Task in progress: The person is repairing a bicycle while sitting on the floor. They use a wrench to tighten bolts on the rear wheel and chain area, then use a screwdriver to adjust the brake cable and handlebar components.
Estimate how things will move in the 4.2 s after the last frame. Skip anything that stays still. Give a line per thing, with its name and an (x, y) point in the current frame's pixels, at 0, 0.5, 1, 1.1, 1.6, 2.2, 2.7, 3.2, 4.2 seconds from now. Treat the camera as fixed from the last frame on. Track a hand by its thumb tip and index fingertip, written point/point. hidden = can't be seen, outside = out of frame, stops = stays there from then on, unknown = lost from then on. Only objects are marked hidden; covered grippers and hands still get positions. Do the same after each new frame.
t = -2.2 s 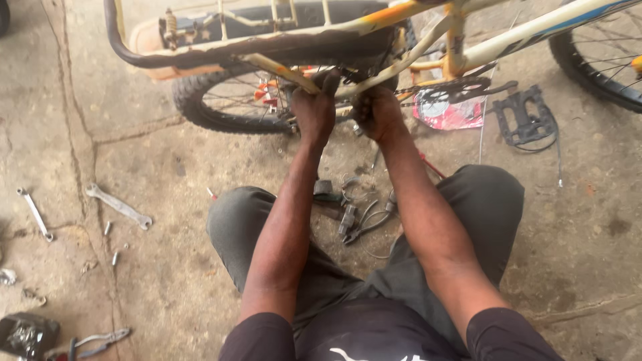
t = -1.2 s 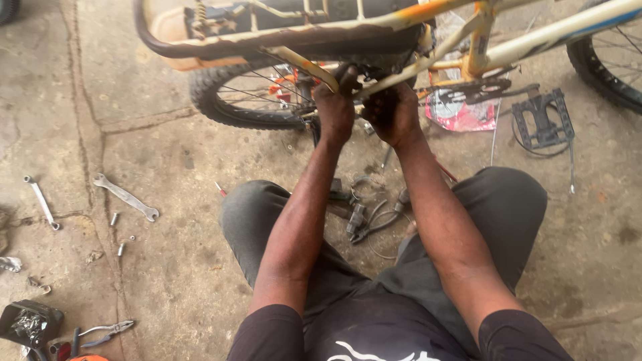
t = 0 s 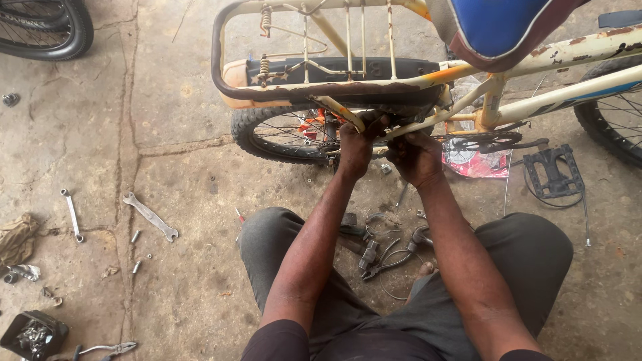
left hand: (385, 119)/(388, 119) (381, 116)/(386, 117) (381, 115)/(386, 114) (380, 115)/(385, 113) (384, 115)/(388, 111) (393, 117)/(395, 113) (378, 115)/(377, 121) (369, 117)/(367, 128) (385, 122)/(368, 122)
right hand: (409, 134)/(403, 130) (403, 140)/(395, 142) (390, 139)/(387, 134) (391, 135)/(389, 131) (391, 128)/(397, 127) (400, 128)/(402, 129) (397, 133)/(399, 131) (394, 160)/(396, 159) (376, 138)/(374, 143)

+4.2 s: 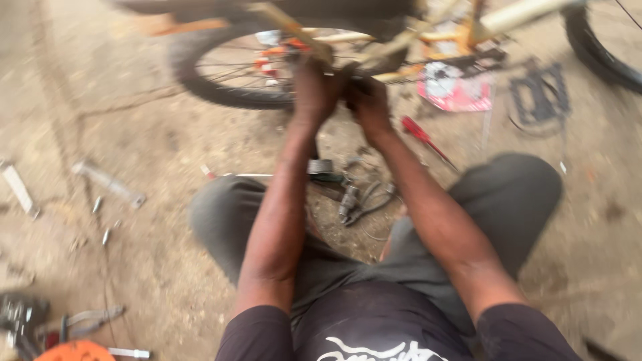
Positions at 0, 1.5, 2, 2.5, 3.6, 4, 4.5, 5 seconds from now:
black brake pad: hidden hidden hidden (362, 148) (374, 134) (384, 131) (372, 133) (382, 134)
small metal washer: (111, 227) (111, 227) hidden hidden hidden (391, 148) (373, 139) (383, 134)
left hand: (354, 64)/(335, 65) (253, 49)/(247, 42) (105, 210)/(99, 204) (157, 199)/(146, 195) (314, 154)/(305, 147) (374, 145)/(372, 136) (361, 142)/(357, 133) (371, 150)/(374, 127)
right hand: (346, 85)/(343, 90) (270, 56)/(261, 52) (343, 107)/(344, 109) (365, 143)/(364, 141) (381, 145)/(384, 129) (385, 142)/(392, 127) (375, 145)/(379, 129) (383, 144)/(383, 128)

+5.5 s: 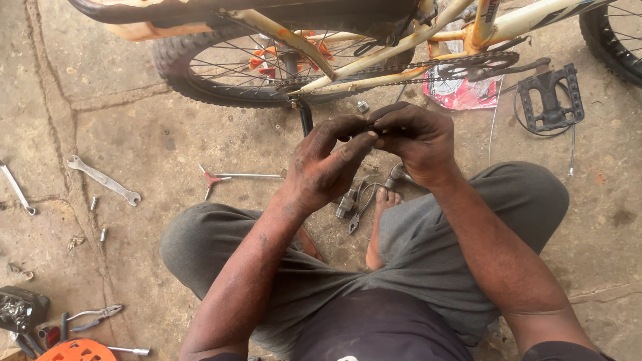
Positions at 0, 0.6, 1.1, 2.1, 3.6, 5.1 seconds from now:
black brake pad: (372, 128) (366, 77) (363, 45) hidden hidden (369, 40)
left hand: (362, 148)/(374, 135) (336, 72)/(336, 62) (329, 47)/(339, 54) (343, 33)/(344, 48) (339, 40)/(344, 39) (348, 42)/(355, 47)
right hand: (377, 141)/(380, 126) (373, 62)/(374, 55) (373, 59)/(373, 48) (366, 63)/(371, 53) (370, 49)/(371, 47) (367, 56)/(372, 49)

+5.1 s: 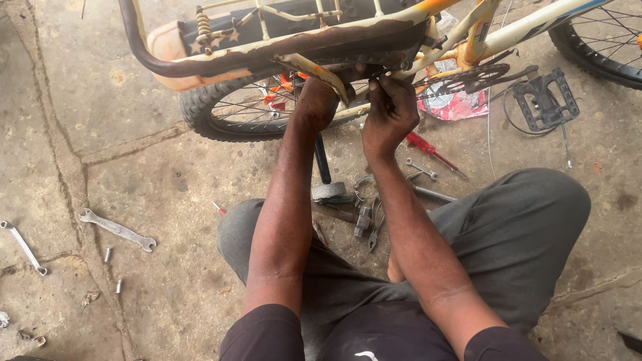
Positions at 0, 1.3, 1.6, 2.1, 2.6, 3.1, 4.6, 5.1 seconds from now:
right hand: (375, 84)/(379, 78) (379, 77)/(374, 85) (376, 82)/(376, 85) (378, 78)/(369, 85) (376, 87)/(373, 85) (358, 173)/(354, 165) (385, 113)/(390, 110) (375, 91)/(378, 86)

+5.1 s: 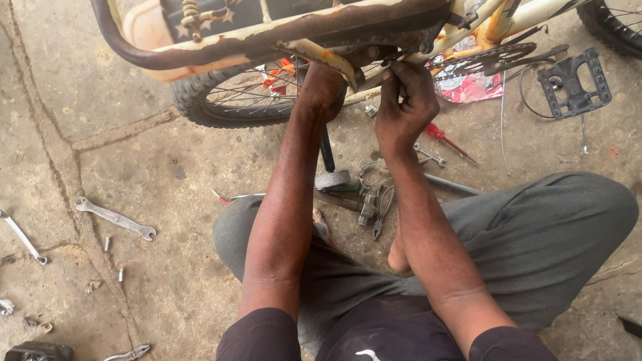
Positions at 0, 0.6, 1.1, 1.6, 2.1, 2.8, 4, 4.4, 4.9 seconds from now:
left hand: (364, 61)/(366, 61) (370, 49)/(370, 53) (367, 48)/(371, 51) (368, 47)/(368, 50) (369, 49)/(369, 50) (370, 48)/(371, 51) (360, 79)/(359, 75) (362, 58)/(355, 70) (368, 67)/(373, 60)
right hand: (389, 70)/(393, 65) (387, 67)/(391, 62) (392, 60)/(382, 69) (392, 59)/(384, 65) (393, 61)/(386, 69) (395, 63)/(387, 72) (413, 154)/(412, 162) (450, 166)/(450, 164) (437, 166)/(443, 161)

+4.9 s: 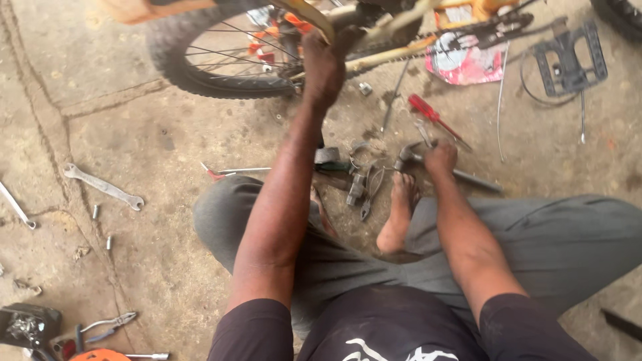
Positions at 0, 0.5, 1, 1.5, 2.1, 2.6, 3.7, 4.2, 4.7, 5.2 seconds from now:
small silver wrench: (425, 135) (394, 111) (388, 91) (379, 65) (367, 26) hidden (396, 109) (387, 113) (383, 61) (375, 23)
left hand: (346, 31)/(354, 25) (339, 4)/outside (355, 4)/(362, 4) (351, 7)/(355, 8) (349, 3)/(354, 3) (348, 6)/(351, 8) (370, 16)/(342, 7) (371, 13)/(350, 13) outside/(358, 5) (349, 5)/(357, 11)
right hand: (426, 145)/(433, 140) (408, 125)/(404, 117) (402, 53)/(403, 46) (411, 43)/(397, 49) (400, 30)/(404, 24) (359, 63)/(349, 70) (392, 117)/(396, 108) (391, 118)/(389, 107) (400, 66)/(398, 57) (391, 29)/(393, 23)

